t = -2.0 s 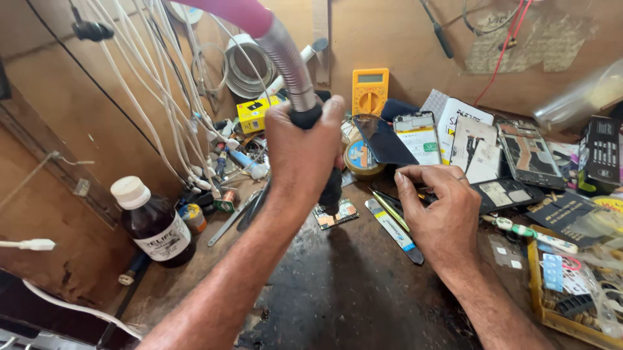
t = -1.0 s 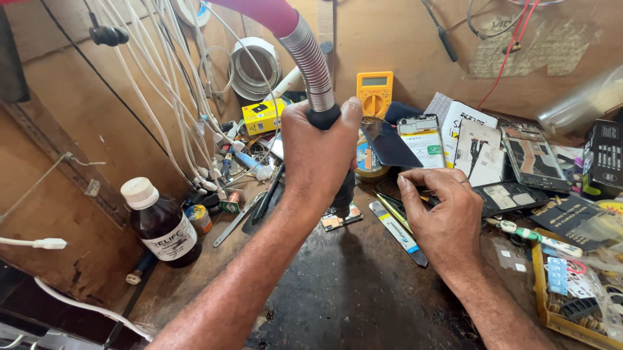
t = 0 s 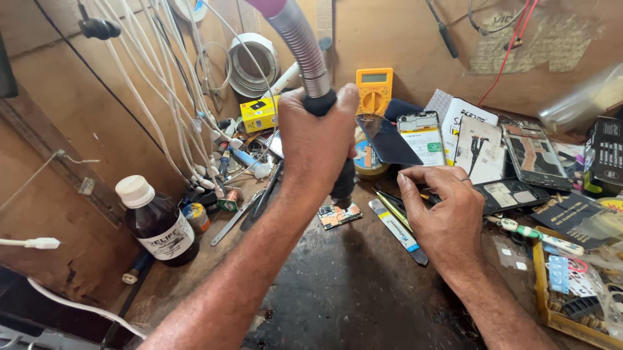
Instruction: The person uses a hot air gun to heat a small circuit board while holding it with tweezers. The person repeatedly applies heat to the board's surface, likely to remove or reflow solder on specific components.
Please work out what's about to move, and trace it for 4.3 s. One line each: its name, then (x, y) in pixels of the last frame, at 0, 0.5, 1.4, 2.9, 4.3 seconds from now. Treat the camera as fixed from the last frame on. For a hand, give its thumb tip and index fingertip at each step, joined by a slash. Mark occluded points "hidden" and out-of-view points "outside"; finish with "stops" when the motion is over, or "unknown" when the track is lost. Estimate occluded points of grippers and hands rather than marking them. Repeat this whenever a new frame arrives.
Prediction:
hot air gun with red hose: (320, 104) (327, 109) (330, 106) (325, 105) (335, 96)
left hand: (354, 85)/(349, 119) (359, 90)/(356, 126) (359, 88)/(358, 121) (357, 83)/(354, 117) (365, 75)/(365, 105)
right hand: (402, 179)/(405, 175) (403, 180)/(405, 175) (404, 181)/(407, 176) (408, 179)/(412, 172) (405, 176)/(417, 190)

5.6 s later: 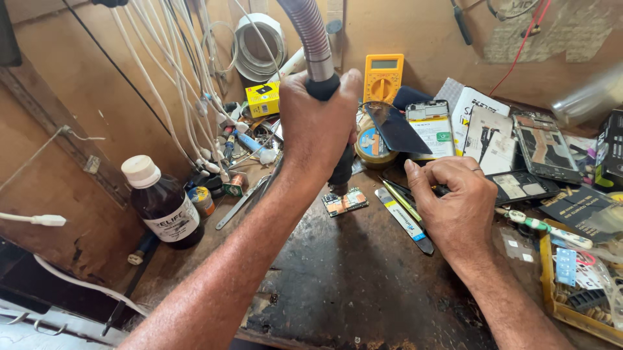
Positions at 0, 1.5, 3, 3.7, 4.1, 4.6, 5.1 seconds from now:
hot air gun with red hose: (323, 88) (336, 82) (335, 90) (323, 91) (322, 91) (317, 87) (319, 82)
left hand: (358, 69)/(352, 103) (368, 64)/(365, 98) (370, 72)/(366, 108) (358, 76)/(351, 112) (357, 76)/(350, 111) (350, 74)/(345, 104) (352, 63)/(346, 87)

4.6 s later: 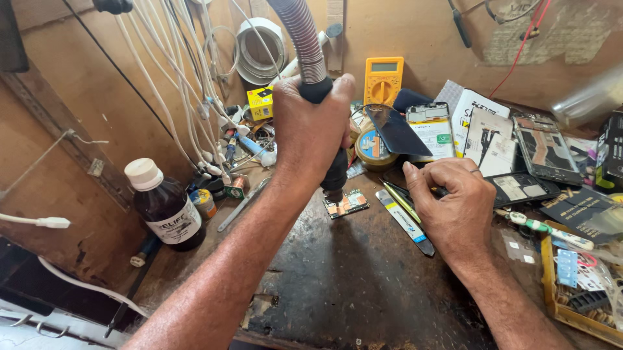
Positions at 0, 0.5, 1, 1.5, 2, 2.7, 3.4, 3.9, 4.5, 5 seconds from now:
hot air gun with red hose: (316, 90) (319, 85) (321, 85) (350, 87) (323, 89) (344, 87) (310, 93) (343, 82) (346, 89) (320, 85)
left hand: (349, 77)/(345, 107) (351, 66)/(345, 90) (353, 69)/(347, 88) (381, 72)/(381, 104) (356, 72)/(356, 102) (374, 69)/(374, 99) (343, 80)/(336, 107) (375, 65)/(375, 94) (380, 77)/(376, 105) (352, 70)/(346, 86)

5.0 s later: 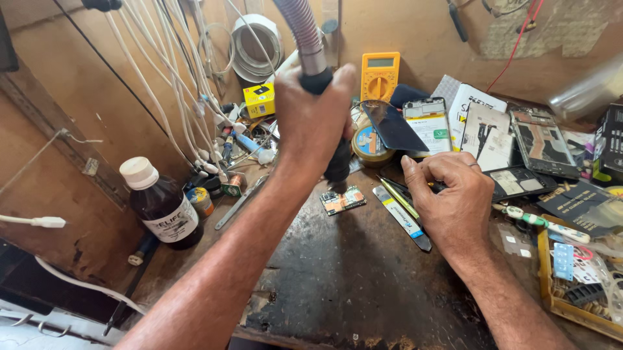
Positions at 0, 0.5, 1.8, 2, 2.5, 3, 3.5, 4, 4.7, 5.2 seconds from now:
hot air gun with red hose: (316, 81) (332, 83) (319, 80) (337, 84) (337, 88) (318, 86) (338, 85) (301, 91) (330, 84) (316, 90)
left hand: (349, 66)/(343, 82) (366, 68)/(361, 97) (353, 67)/(349, 99) (369, 70)/(365, 101) (368, 73)/(365, 99) (351, 70)/(345, 98) (368, 65)/(367, 96) (334, 79)/(331, 106) (363, 64)/(358, 98) (353, 76)/(346, 111)

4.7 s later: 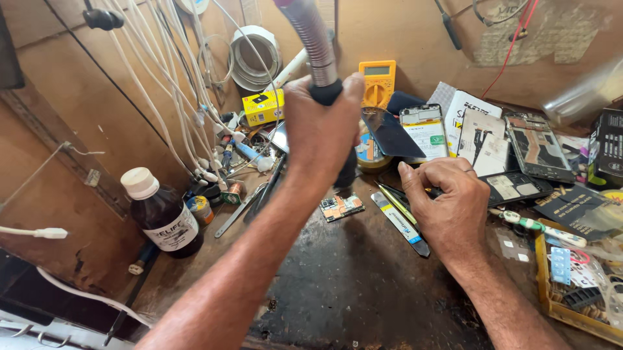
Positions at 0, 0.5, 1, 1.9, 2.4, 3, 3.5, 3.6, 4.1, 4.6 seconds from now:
hot air gun with red hose: (327, 92) (313, 99) (330, 92) (318, 101) (319, 103) (336, 95) (298, 104) (306, 102) (319, 110) (330, 133)
slim black-handled tool: (435, 192) (434, 192) (436, 191) (437, 191) (436, 190) (436, 192) (436, 191) (436, 191) (436, 191) (472, 192)
left hand: (360, 72)/(355, 106) (350, 84)/(344, 119) (365, 70)/(359, 104) (354, 85)/(348, 119) (354, 85)/(349, 121) (371, 74)/(367, 105) (337, 87)/(331, 115) (343, 82)/(337, 110) (362, 82)/(356, 120) (376, 96)/(369, 137)
right hand: (404, 168)/(416, 181) (404, 168)/(416, 182) (405, 167)/(415, 181) (406, 167)/(416, 183) (405, 168)/(417, 183) (406, 167)/(416, 180) (406, 167)/(415, 179) (406, 166)/(416, 178) (406, 166)/(417, 180) (443, 157)/(440, 168)

